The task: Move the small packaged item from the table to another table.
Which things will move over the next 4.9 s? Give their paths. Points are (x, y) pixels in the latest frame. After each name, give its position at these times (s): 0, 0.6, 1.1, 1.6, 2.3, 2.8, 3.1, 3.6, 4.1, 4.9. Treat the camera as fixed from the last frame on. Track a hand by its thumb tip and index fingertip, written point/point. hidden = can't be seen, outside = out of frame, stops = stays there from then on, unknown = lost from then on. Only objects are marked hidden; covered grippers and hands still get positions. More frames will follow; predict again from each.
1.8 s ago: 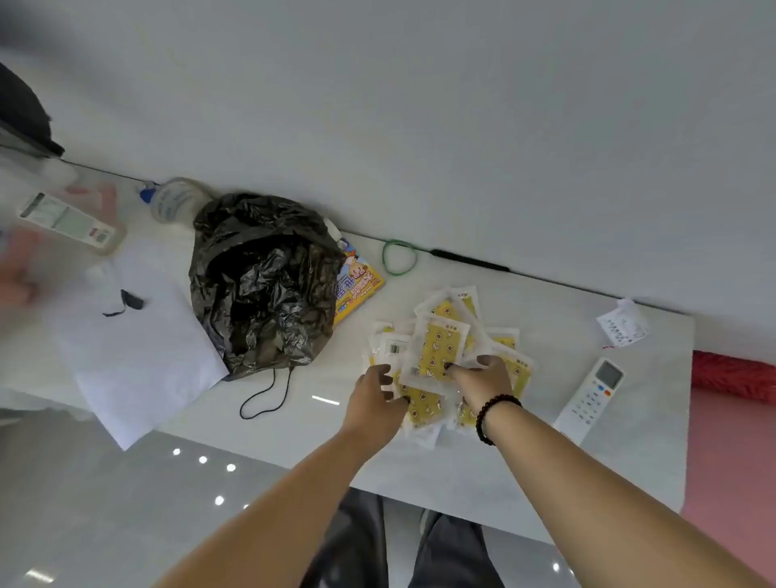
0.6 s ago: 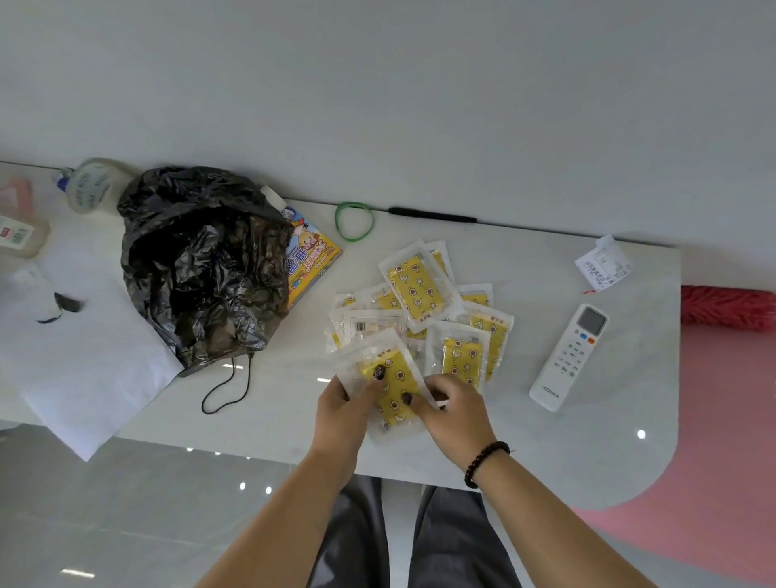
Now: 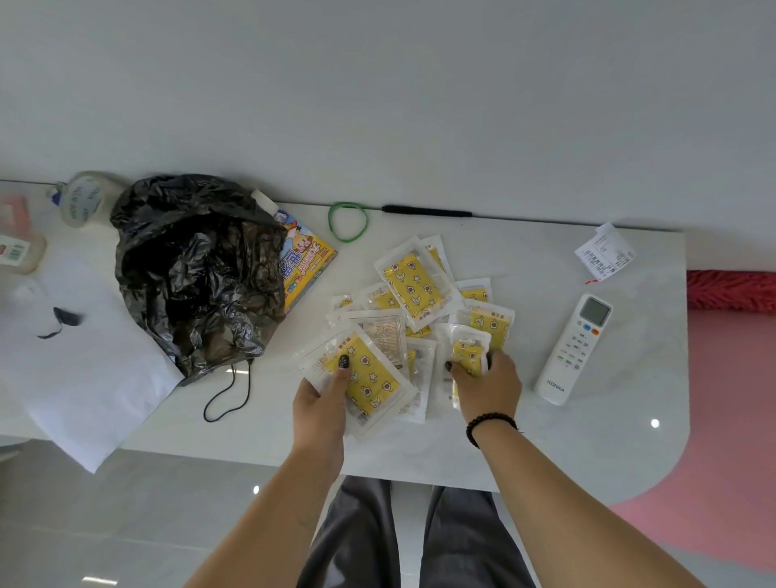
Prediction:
bunch of yellow packets: (361, 378) (365, 382) (330, 428) outside hidden hidden hidden outside outside outside
bunch of yellow packets: (469, 356) (494, 352) (609, 453) hidden hidden hidden hidden outside outside outside
left hand: (347, 365)/(345, 357) (346, 368)/(345, 362) (255, 452)/(279, 418) unknown
right hand: (449, 361)/(472, 357) (486, 358)/(502, 365) (591, 488)/(628, 438) unknown

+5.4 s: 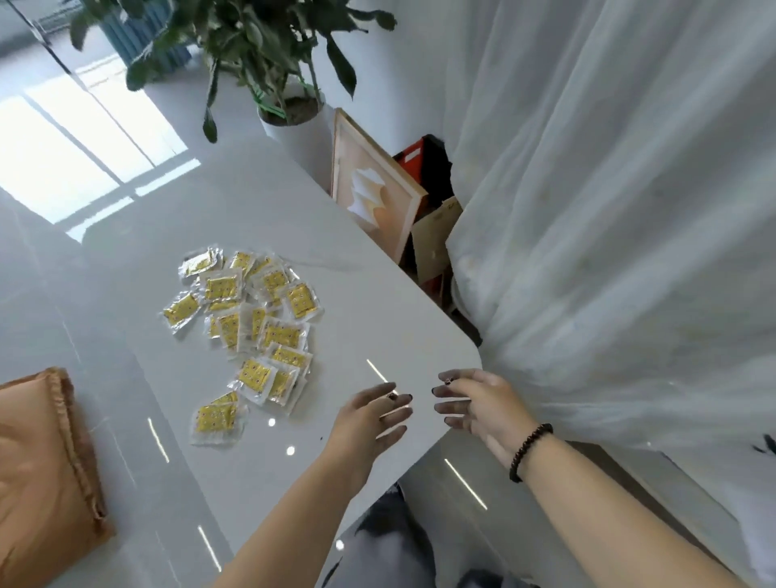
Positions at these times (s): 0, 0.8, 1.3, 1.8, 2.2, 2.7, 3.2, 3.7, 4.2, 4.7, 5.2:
left hand: (392, 403)/(396, 388) outside outside outside outside outside outside outside outside outside outside
right hand: (449, 383)/(438, 381) outside outside outside outside outside outside outside outside outside outside

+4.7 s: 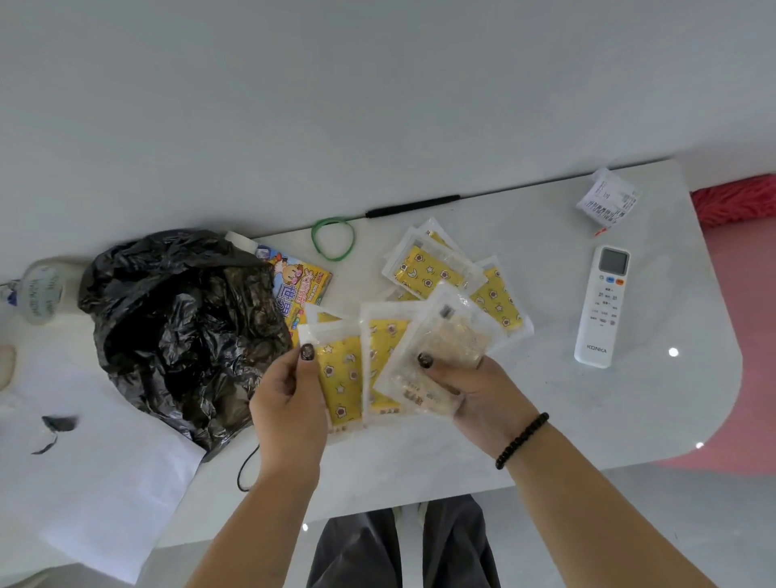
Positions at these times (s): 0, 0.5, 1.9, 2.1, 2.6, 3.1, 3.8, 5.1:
stack of yellow and beige packets: (418, 359) (449, 385) hidden hidden hidden hidden hidden outside
left hand: (304, 353)/(320, 341) (361, 356)/(349, 347) unknown
right hand: (420, 367)/(412, 342) (434, 394)/(440, 374) unknown

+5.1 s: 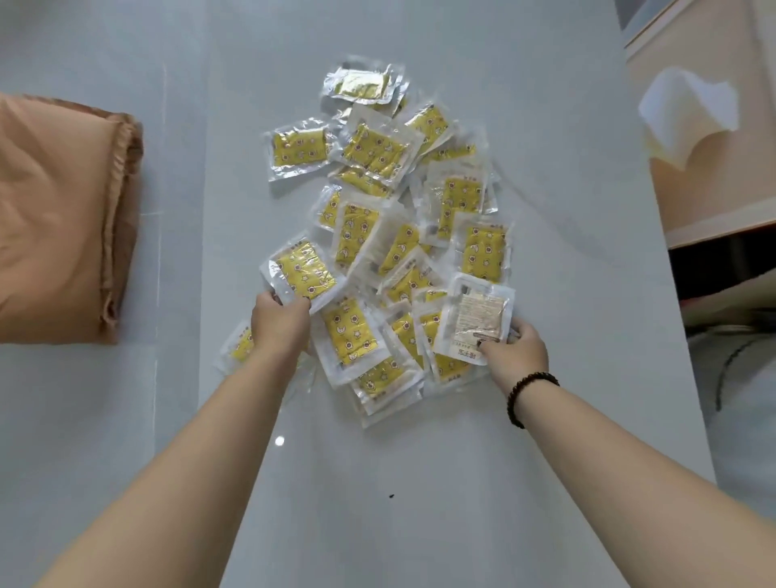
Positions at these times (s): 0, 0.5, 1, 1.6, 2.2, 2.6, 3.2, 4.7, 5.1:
left hand: (303, 305)/(299, 294) (333, 451)/(346, 402) unknown
right hand: (485, 342)/(498, 319) (556, 478)/(530, 440) unknown

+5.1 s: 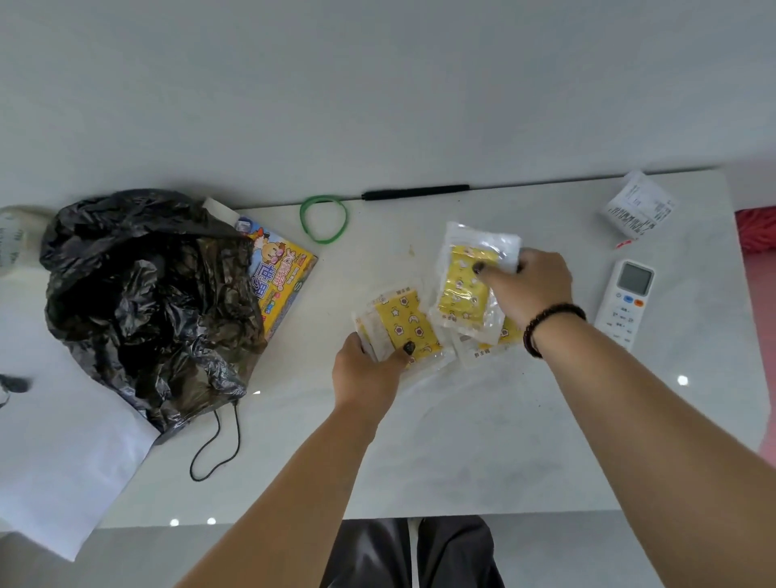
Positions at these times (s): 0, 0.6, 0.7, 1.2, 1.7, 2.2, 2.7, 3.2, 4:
stack of yellow patterned packets: (468, 285) (433, 361) (437, 376) outside hidden hidden hidden hidden hidden
left hand: (407, 347)/(386, 340) (395, 355)/(404, 344) (392, 363)/(407, 353) unknown
right hand: (479, 262)/(505, 284) (449, 350)/(461, 323) (449, 368)/(451, 343) unknown

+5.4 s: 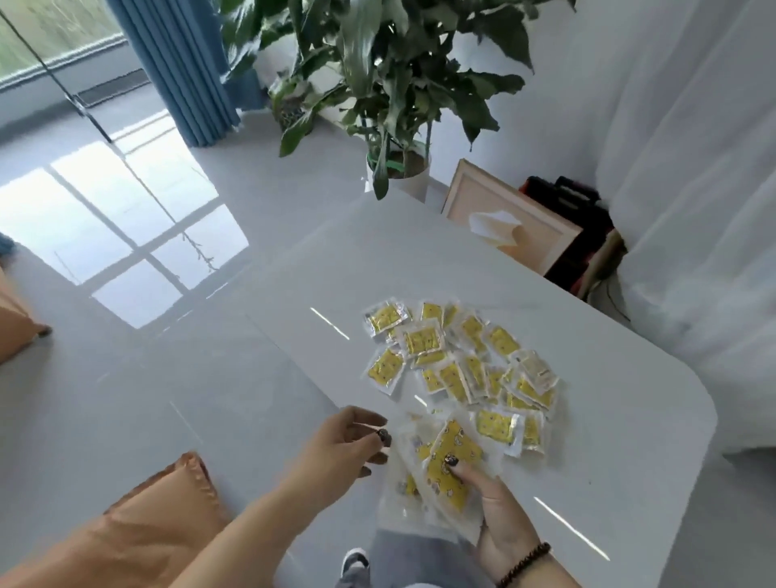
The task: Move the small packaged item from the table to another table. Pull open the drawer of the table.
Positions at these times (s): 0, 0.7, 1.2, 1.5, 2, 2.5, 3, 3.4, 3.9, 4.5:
stack of yellow patterned packets: (444, 470) (433, 335) (428, 360) stops
left hand: (374, 441)/(384, 430) (383, 365)/(390, 359) (338, 348)/(348, 348) (335, 381)/(343, 380) (351, 410)/(363, 407) (365, 407)/(380, 399) (350, 419)/(365, 409) (338, 428)/(360, 414) (318, 439)/(336, 425) (332, 434)/(350, 426)
right hand: (436, 469)/(430, 447) (432, 351)/(437, 335) (390, 393)/(405, 374) (378, 416)/(389, 404) (372, 427)/(383, 419) (376, 423)/(387, 408) (370, 424)/(383, 410) (362, 447)/(376, 426) (344, 477)/(359, 459) (353, 471)/(373, 451)

